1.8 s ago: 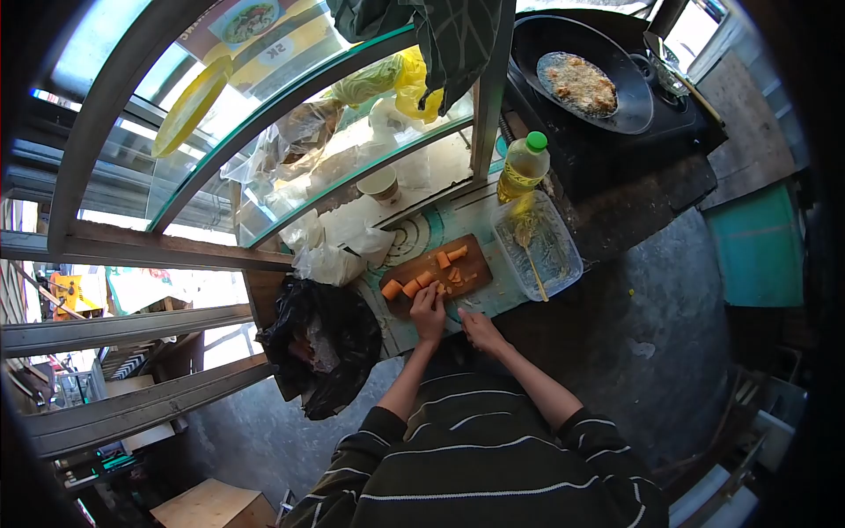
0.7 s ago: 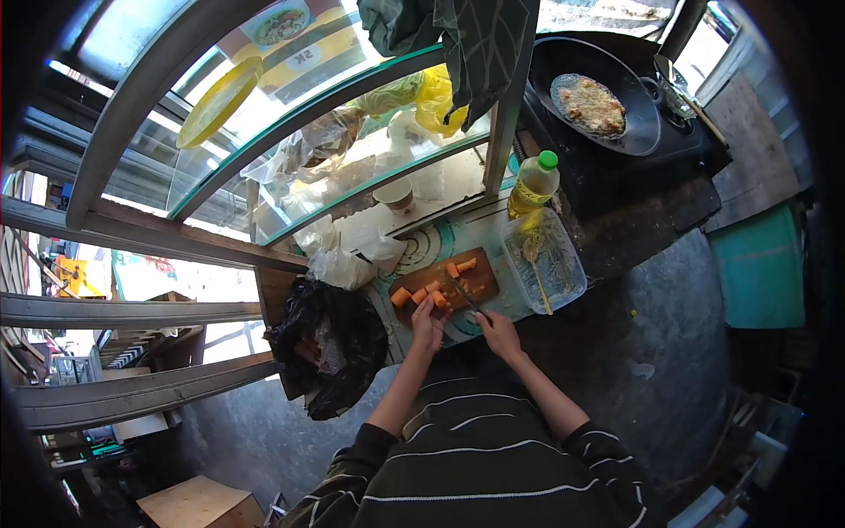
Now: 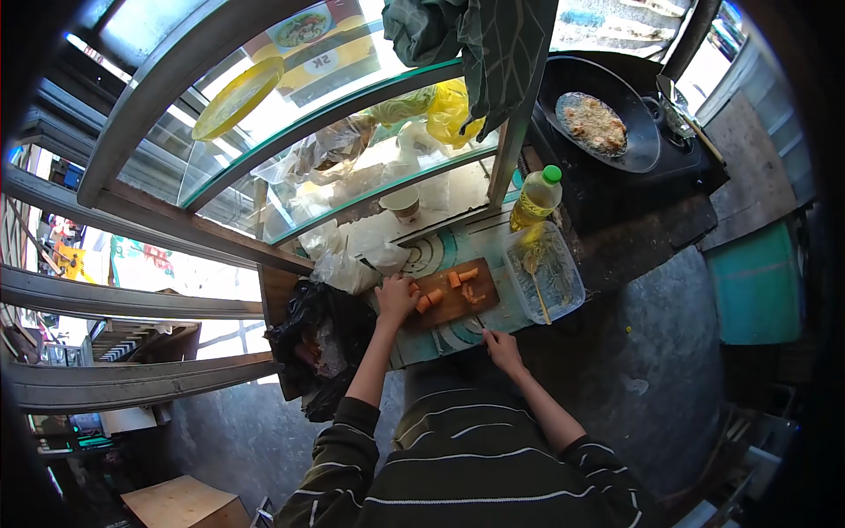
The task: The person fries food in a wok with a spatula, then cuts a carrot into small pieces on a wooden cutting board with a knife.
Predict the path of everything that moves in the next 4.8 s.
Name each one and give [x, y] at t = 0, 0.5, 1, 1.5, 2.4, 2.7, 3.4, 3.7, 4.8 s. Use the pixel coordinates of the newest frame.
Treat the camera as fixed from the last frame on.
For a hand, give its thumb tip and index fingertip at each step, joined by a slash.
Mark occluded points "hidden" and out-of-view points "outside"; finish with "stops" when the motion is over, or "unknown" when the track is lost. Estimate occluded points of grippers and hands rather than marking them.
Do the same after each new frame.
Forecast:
carrot chunk: [434, 296] [440, 296] [447, 297] [449, 303] stops
left hand: [417, 295]/[412, 283] [437, 305]/[434, 287] [446, 307]/[444, 288] [453, 310]/[442, 297] [451, 309]/[447, 297] [452, 309]/[447, 297] [449, 312]/[446, 298] stops
right hand: [485, 331]/[486, 343] [483, 330]/[477, 347] [485, 331]/[480, 347] [478, 331]/[477, 351] [465, 329]/[470, 349] [465, 331]/[468, 347] [471, 336]/[473, 358] [471, 339]/[472, 358] [473, 328]/[474, 350]

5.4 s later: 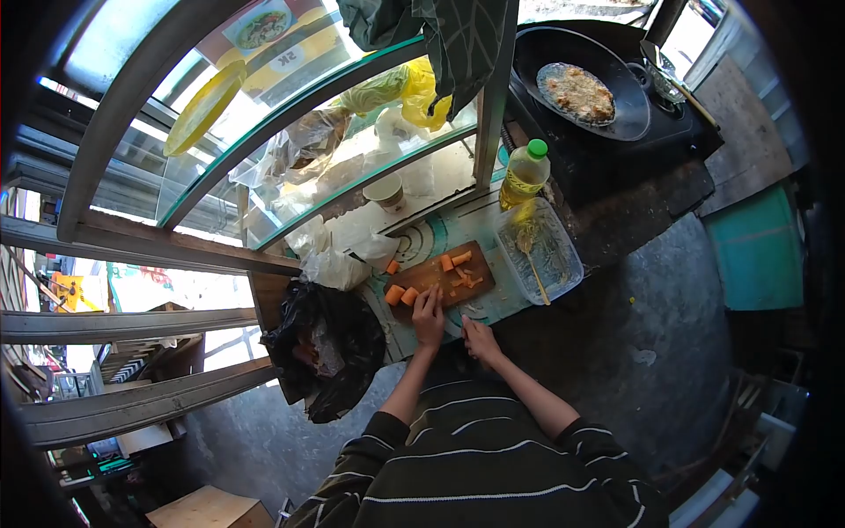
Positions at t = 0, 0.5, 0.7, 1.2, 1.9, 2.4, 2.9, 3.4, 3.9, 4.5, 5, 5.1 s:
kitchen knife: [456, 308] [457, 303] [457, 295] [481, 296] [482, 303] [460, 309] [451, 314] [449, 313] [447, 307] [453, 307] [458, 297] [461, 302]
left hand: [440, 297]/[435, 284] [442, 299]/[432, 283] [452, 297]/[432, 278] [449, 285]/[430, 272] [456, 281]/[440, 267] [441, 298]/[435, 285] stops
right hand: [464, 317]/[464, 339] [469, 315]/[474, 323] [472, 315]/[478, 319] [493, 317]/[500, 322] [496, 322]/[503, 321] [471, 320]/[471, 342] [461, 325]/[466, 344] [458, 322]/[463, 341] [454, 313]/[460, 330] [462, 315]/[463, 336] [469, 311]/[472, 325] [469, 314]/[471, 332]

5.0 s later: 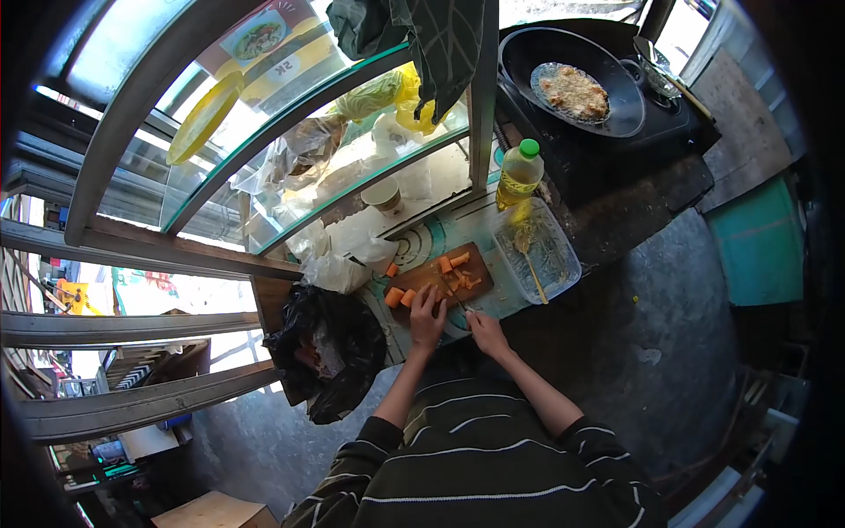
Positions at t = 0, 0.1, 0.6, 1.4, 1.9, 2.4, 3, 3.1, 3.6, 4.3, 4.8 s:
kitchen knife: [457, 298] [459, 303] [452, 317] [448, 316] [446, 306] [456, 305] [453, 317] [452, 316] [450, 316] [458, 307] [453, 312]
right hand: [468, 311]/[471, 326] [468, 315]/[470, 333] [463, 326]/[467, 345] [458, 324]/[465, 342] [453, 312]/[459, 328] [466, 314]/[469, 334] stops

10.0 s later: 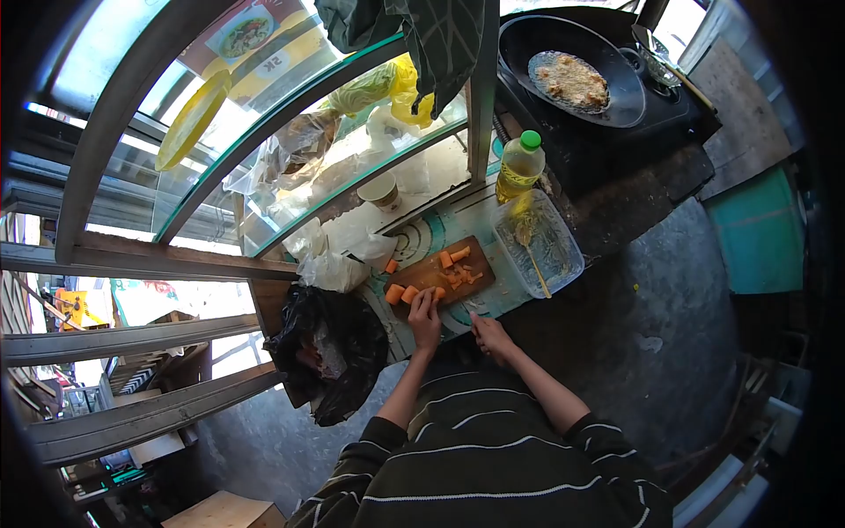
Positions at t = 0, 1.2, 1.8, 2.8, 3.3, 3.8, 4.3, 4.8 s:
carrot chunk: [438, 292] [401, 270] stops
thick carrot chunk: [409, 294] [409, 294] [437, 288] [441, 289] [441, 289] [440, 289] [439, 291] [436, 297]
left hand: [434, 300]/[432, 288] [414, 301]/[401, 285] [443, 300]/[432, 284] [445, 295]/[441, 280] [443, 296]/[438, 282] [444, 295]/[438, 282] [439, 296]/[434, 282] [445, 300]/[435, 283]

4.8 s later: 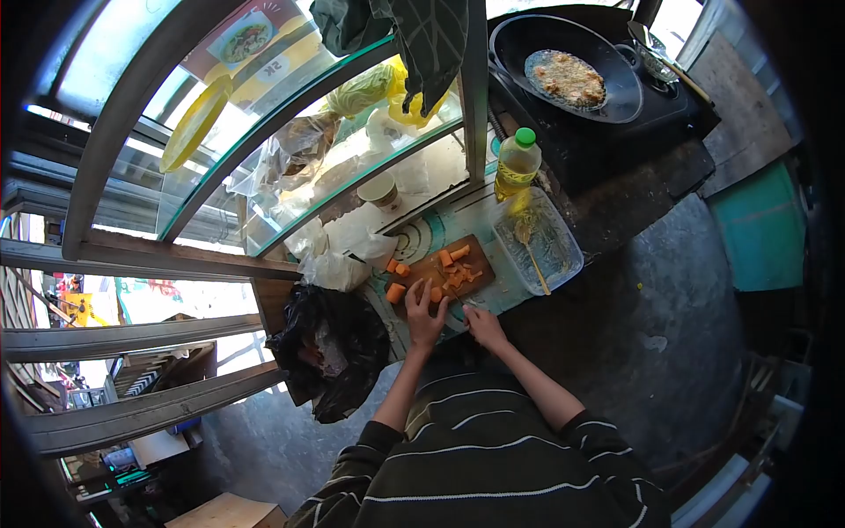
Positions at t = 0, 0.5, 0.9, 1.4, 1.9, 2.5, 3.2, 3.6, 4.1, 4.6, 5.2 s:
kitchen knife: [458, 300] [474, 296] [476, 304] [400, 313] [295, 376] [270, 407] [272, 406] [271, 410] [269, 409] [262, 398] [261, 369]
thick carrot chunk: [436, 294] [433, 277] [436, 288] [398, 317] [313, 352] [281, 384] [280, 389] [278, 395] [286, 391] [291, 397] [276, 397]
left hand: [444, 298]/[434, 281] [441, 277]/[429, 261] [441, 294]/[429, 280] [386, 312]/[402, 302] [299, 356]/[314, 342] [275, 392]/[283, 377] [273, 397]/[284, 383] [272, 401]/[282, 389] [280, 399]/[282, 385] [281, 399]/[286, 392] [268, 396]/[276, 394]
right hand: [465, 306]/[467, 321] [493, 317]/[500, 323] [486, 314]/[487, 323] [424, 327]/[417, 297] [328, 380]/[306, 351] [300, 403]/[273, 392] [303, 405]/[274, 398] [301, 409]/[277, 402] [296, 409]/[272, 390] [290, 405]/[272, 388] [280, 381]/[279, 372]

